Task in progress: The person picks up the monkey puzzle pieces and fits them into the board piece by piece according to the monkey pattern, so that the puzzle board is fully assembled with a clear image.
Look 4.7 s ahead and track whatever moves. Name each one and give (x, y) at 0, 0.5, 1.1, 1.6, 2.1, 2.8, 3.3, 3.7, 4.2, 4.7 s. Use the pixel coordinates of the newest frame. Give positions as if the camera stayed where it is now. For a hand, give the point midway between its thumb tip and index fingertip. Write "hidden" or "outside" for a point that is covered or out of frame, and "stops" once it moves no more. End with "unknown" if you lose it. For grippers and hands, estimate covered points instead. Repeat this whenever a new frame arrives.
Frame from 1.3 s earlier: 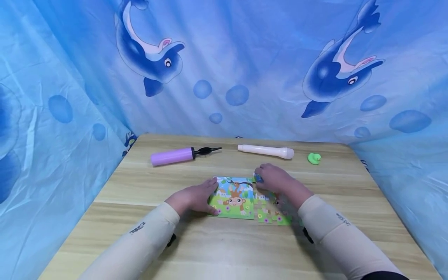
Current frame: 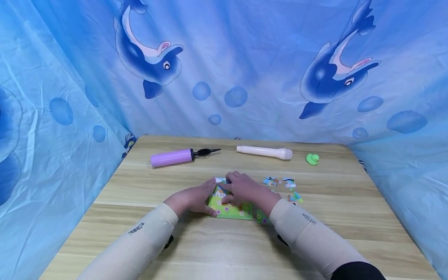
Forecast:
branch and monkey tail puzzle piece: (271, 182) (270, 182) (268, 182) (258, 181) (235, 184) (230, 185) (232, 184) stops
right hand: (215, 193) (245, 176) (264, 186) (254, 185) (231, 188) (223, 188) (228, 180) (259, 170) (280, 183) (280, 184)

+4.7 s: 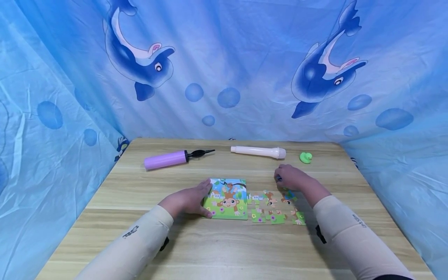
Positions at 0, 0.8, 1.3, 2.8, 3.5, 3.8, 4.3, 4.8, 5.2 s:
dark branch corner puzzle piece: (279, 179) (249, 176) (234, 184) (238, 185) stops
little house puzzle piece: (254, 198) (254, 198) hidden hidden (254, 196) (254, 196) (250, 194) (229, 195) (219, 196)
right hand: (274, 183) (242, 178) (228, 188) (233, 192) (250, 202) (250, 201) (247, 191) (228, 194) (217, 196)

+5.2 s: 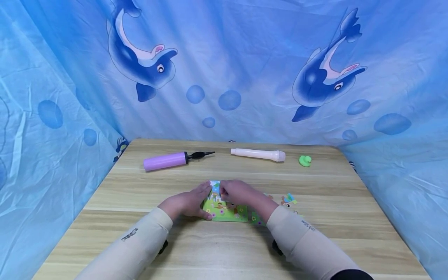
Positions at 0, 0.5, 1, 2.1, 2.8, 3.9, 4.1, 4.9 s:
right hand: (218, 198) (217, 208) (215, 209) (212, 204) (214, 208) (236, 191) (253, 192) (261, 198)

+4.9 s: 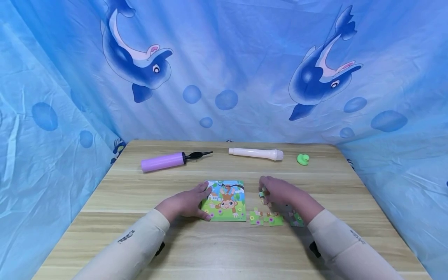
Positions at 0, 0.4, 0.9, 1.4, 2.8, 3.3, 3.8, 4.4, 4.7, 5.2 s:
monkey face puzzle piece: (263, 194) (250, 193) (229, 197) (226, 200) stops
monkey ear and tree puzzle piece: (287, 199) (287, 199) (287, 199) (287, 199) (287, 199) (284, 195) (270, 194) (242, 194) (237, 197) (236, 199)
right hand: (259, 197) (242, 187) (220, 193) (218, 196) (263, 184) (281, 200) (268, 195) (238, 192) (233, 196) (228, 205)

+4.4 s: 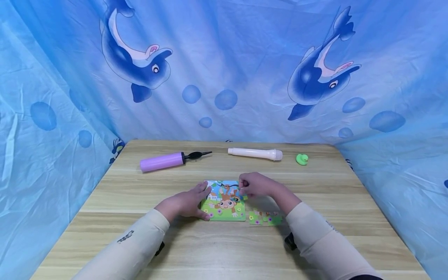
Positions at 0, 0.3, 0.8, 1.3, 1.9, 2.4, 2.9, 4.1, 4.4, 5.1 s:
flowery grass corner puzzle piece: (254, 218) (254, 218) (254, 218) (254, 218) (254, 218) (254, 219) (251, 220) (210, 208) (210, 210) (211, 213)
right hand: (237, 192) (232, 196) (227, 205) (227, 205) (247, 213) (258, 224) (252, 218) (212, 208) (210, 212) (212, 216)

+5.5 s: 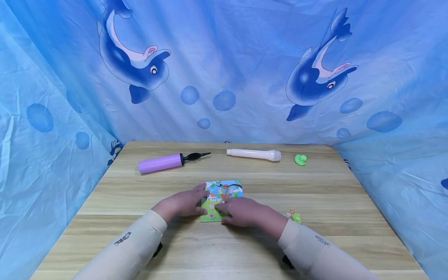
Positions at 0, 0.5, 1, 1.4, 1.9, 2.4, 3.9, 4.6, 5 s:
grass and monkey chin puzzle piece: (273, 223) (273, 223) (272, 221) (269, 220) (250, 213) (232, 208) (223, 214) stops
right hand: (213, 216) (244, 210) (273, 223) (269, 222) (251, 211) (232, 206) (216, 219) (252, 210) (288, 220)

